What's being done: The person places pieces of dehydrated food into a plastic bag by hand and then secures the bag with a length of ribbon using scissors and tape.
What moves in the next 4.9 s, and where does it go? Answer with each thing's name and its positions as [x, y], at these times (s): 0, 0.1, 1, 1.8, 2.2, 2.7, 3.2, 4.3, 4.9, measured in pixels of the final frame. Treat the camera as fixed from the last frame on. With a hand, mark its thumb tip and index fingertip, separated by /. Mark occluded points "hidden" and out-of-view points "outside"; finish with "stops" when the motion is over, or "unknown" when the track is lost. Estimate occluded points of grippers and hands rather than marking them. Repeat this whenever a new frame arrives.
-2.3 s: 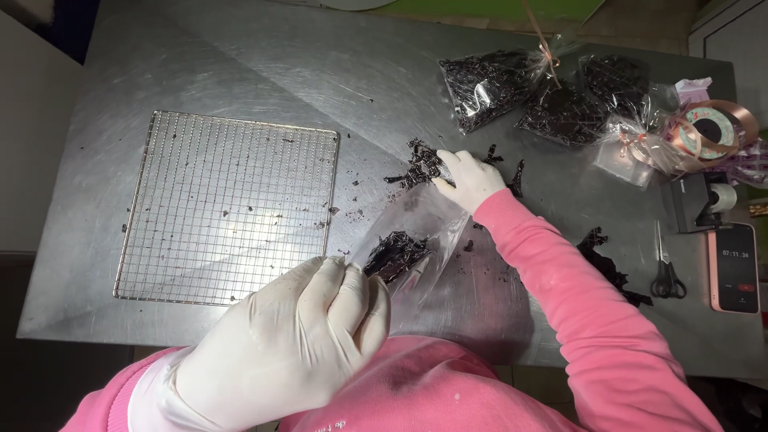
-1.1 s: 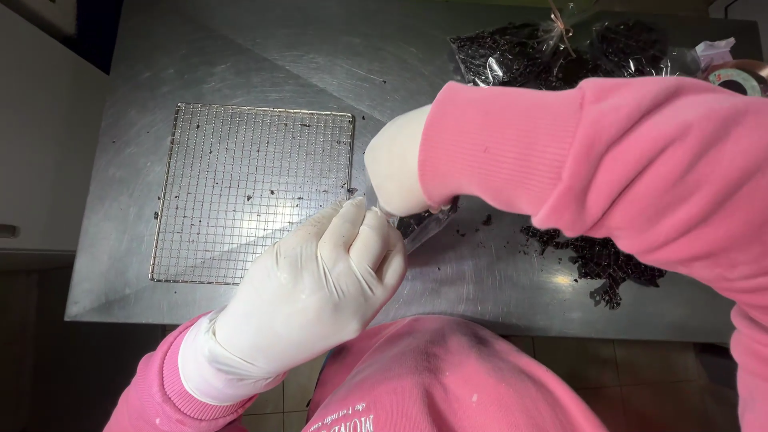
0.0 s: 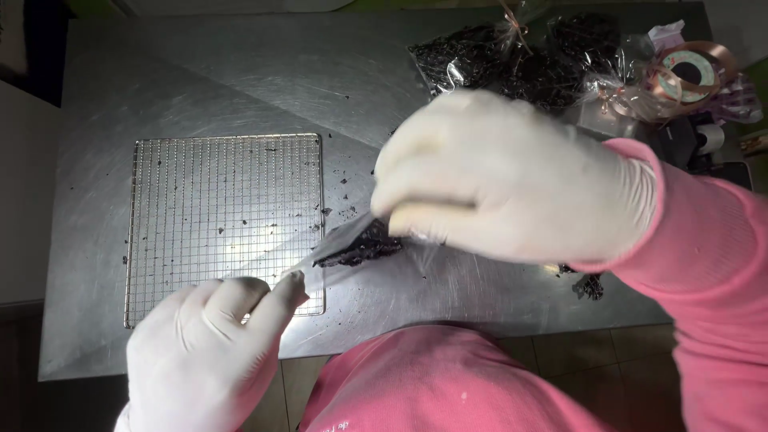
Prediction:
open clear plastic bag: [366, 244] [371, 249] [384, 226] [392, 219] [391, 219] [378, 215] [360, 232] [377, 218] [348, 244]
handful of dark dried food strips: hidden [411, 164] [454, 173] [450, 169] [499, 165] [489, 148] [362, 177] [357, 128] [361, 169]
left hand: [269, 297]/[291, 271] [289, 303]/[295, 285] [315, 278]/[304, 269] [330, 266]/[324, 249] [315, 283]/[325, 254] [312, 279]/[323, 231] [305, 262]/[311, 232] [330, 271]/[348, 241] [292, 222]/[292, 221]
right hand: [424, 244]/[411, 234] [424, 134]/[412, 117] [459, 159]/[458, 154] [428, 194]/[436, 149] [449, 163]/[456, 162] [478, 101]/[469, 106] [315, 126]/[317, 142] [303, 34]/[301, 56] [335, 153]/[328, 154]

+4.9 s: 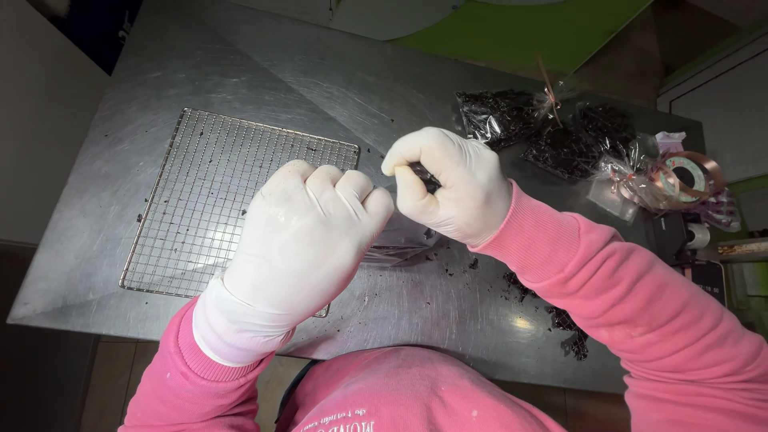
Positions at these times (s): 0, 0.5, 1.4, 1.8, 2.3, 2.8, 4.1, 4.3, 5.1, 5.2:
open clear plastic bag: [402, 242] [454, 220] [434, 225] [430, 237] [411, 250] [420, 246] [444, 231] [448, 252] [418, 245] [413, 238]
handful of dark dried food strips: [425, 179] [466, 149] [442, 157] [440, 199] [424, 197] hidden hidden hidden hidden hidden
left hand: [354, 212]/[356, 211] [416, 249]/[428, 217] [380, 234]/[404, 210] [380, 228]/[398, 208] [378, 216]/[387, 199] [371, 221]/[388, 202] [358, 205]/[370, 207] [382, 233]/[392, 229] [360, 259]/[359, 257] [360, 267]/[356, 266]
right hand: [404, 160]/[400, 159] [474, 69]/[465, 82] [466, 77]/[453, 90] [437, 123]/[428, 131] [405, 198]/[413, 184] [408, 213]/[407, 216] [514, 231]/[524, 226] [519, 253]/[521, 250] [461, 241]/[498, 223] [446, 249]/[480, 224]

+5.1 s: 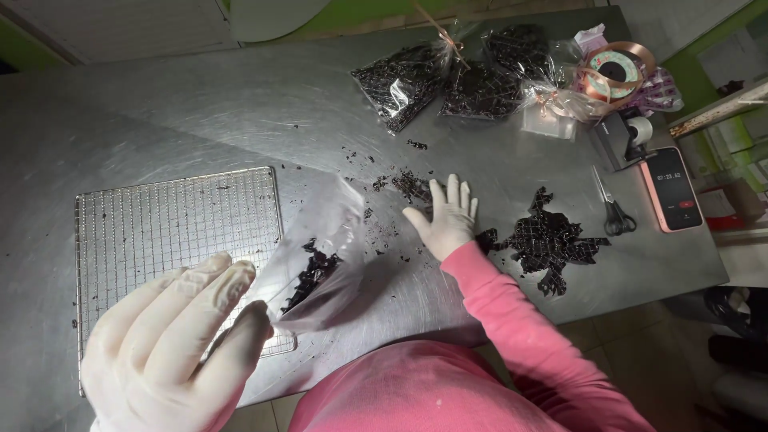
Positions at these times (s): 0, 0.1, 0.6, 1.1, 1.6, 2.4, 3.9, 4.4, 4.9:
open clear plastic bag: [314, 262] [300, 260] [250, 270] [287, 248] [261, 247] [315, 210] [323, 243] [300, 231] [286, 232]
handful of dark dried food scraps: [409, 186] [409, 186] [410, 212] [386, 233] [389, 236] [394, 239] [391, 223] [390, 218] [398, 160]
left hand: [256, 301]/[246, 304] [250, 316]/[238, 320] [222, 345]/[212, 343] [262, 301]/[265, 308] [207, 338]/[201, 310] [245, 261]/[276, 237] [280, 323]/[304, 280] [247, 304]/[257, 264] [241, 303]/[247, 282]
right hand: [406, 210]/[437, 177] [394, 223]/[419, 186] [378, 180]/[378, 154] [378, 227]/[371, 215] [356, 237]/[339, 214] [407, 201]/[401, 199] [384, 227]/[399, 220] [381, 224]/[401, 228] [352, 113]/[380, 143]

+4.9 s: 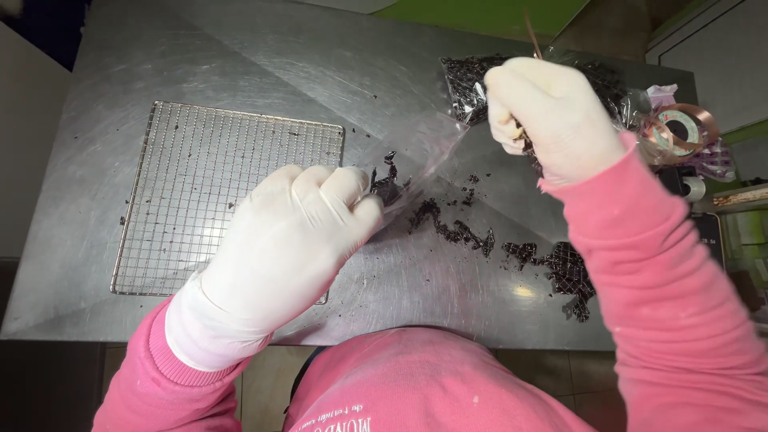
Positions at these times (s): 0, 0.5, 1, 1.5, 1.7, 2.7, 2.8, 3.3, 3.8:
open clear plastic bag: [402, 174] [398, 198] [397, 196] [408, 176] [403, 182] [404, 174] stops
handful of dark dried food scraps: [523, 138] hidden hidden hidden [425, 105] hidden hidden hidden hidden
bunch of small dark dried food bits: [462, 233] [462, 233] [462, 233] [462, 233] [462, 233] [462, 233] [462, 233] [455, 214] [449, 205]
left hand: [340, 228]/[355, 210] [362, 214]/[360, 208] [357, 206]/[367, 192] [359, 212]/[376, 184] [354, 217]/[368, 190] [345, 209]/[359, 187] [349, 201]/[359, 187] [338, 193]/[357, 177] [341, 198]/[356, 181]
right hand: [488, 84]/[503, 120] [374, 172]/[407, 173] unknown

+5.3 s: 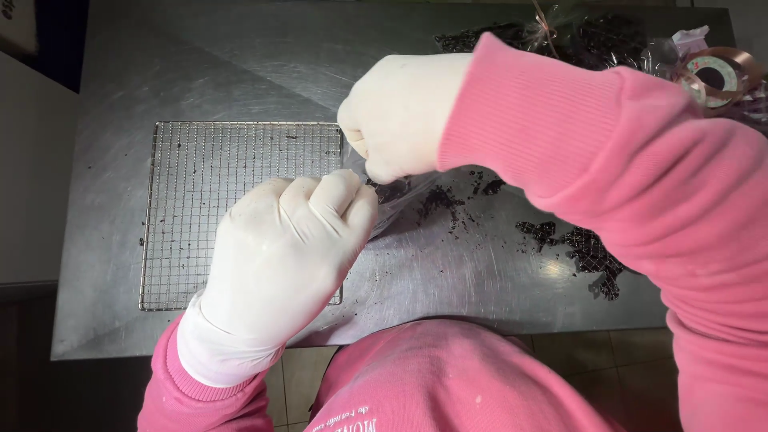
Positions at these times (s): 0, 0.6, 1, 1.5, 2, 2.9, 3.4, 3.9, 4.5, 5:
open clear plastic bag: [394, 198] [387, 187] [395, 177] [388, 173] [391, 176] [229, 186] hidden hidden [259, 250] [271, 253]
small dark dried food piece: [492, 186] [492, 186] [491, 189] [490, 111] hidden hidden hidden hidden hidden hidden
left hand: [336, 219]/[348, 200] [332, 203]/[343, 185] [339, 186]/[347, 176] [332, 210]/[340, 199] [337, 219]/[343, 214] [148, 262]/[134, 246] unknown
right hand: [368, 174]/[376, 163] [448, 80]/[433, 81] [500, 201]/[491, 183] [499, 120]/[494, 110] [464, 76]/[455, 62] [451, 210]/[464, 171] [440, 206]/[439, 179] [356, 196]/[350, 158] [184, 176]/[182, 146] [172, 214]/[171, 214]

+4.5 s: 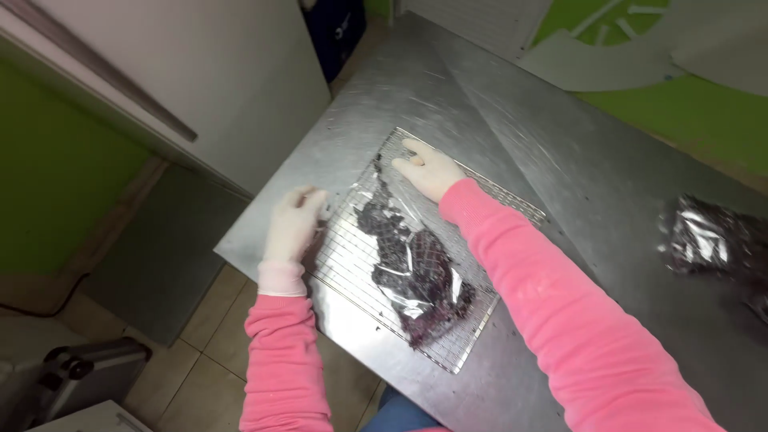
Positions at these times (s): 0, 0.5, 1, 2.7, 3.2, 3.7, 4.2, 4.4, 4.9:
open clear plastic bag: [402, 252] [411, 262] [429, 271] outside outside outside outside outside outside
left hand: [321, 193]/[314, 187] [346, 199]/[347, 201] [402, 258]/[404, 255] unknown
right hand: [399, 166]/[408, 144] [374, 187]/[371, 186] [480, 229]/[477, 222] outside outside outside outside outside outside

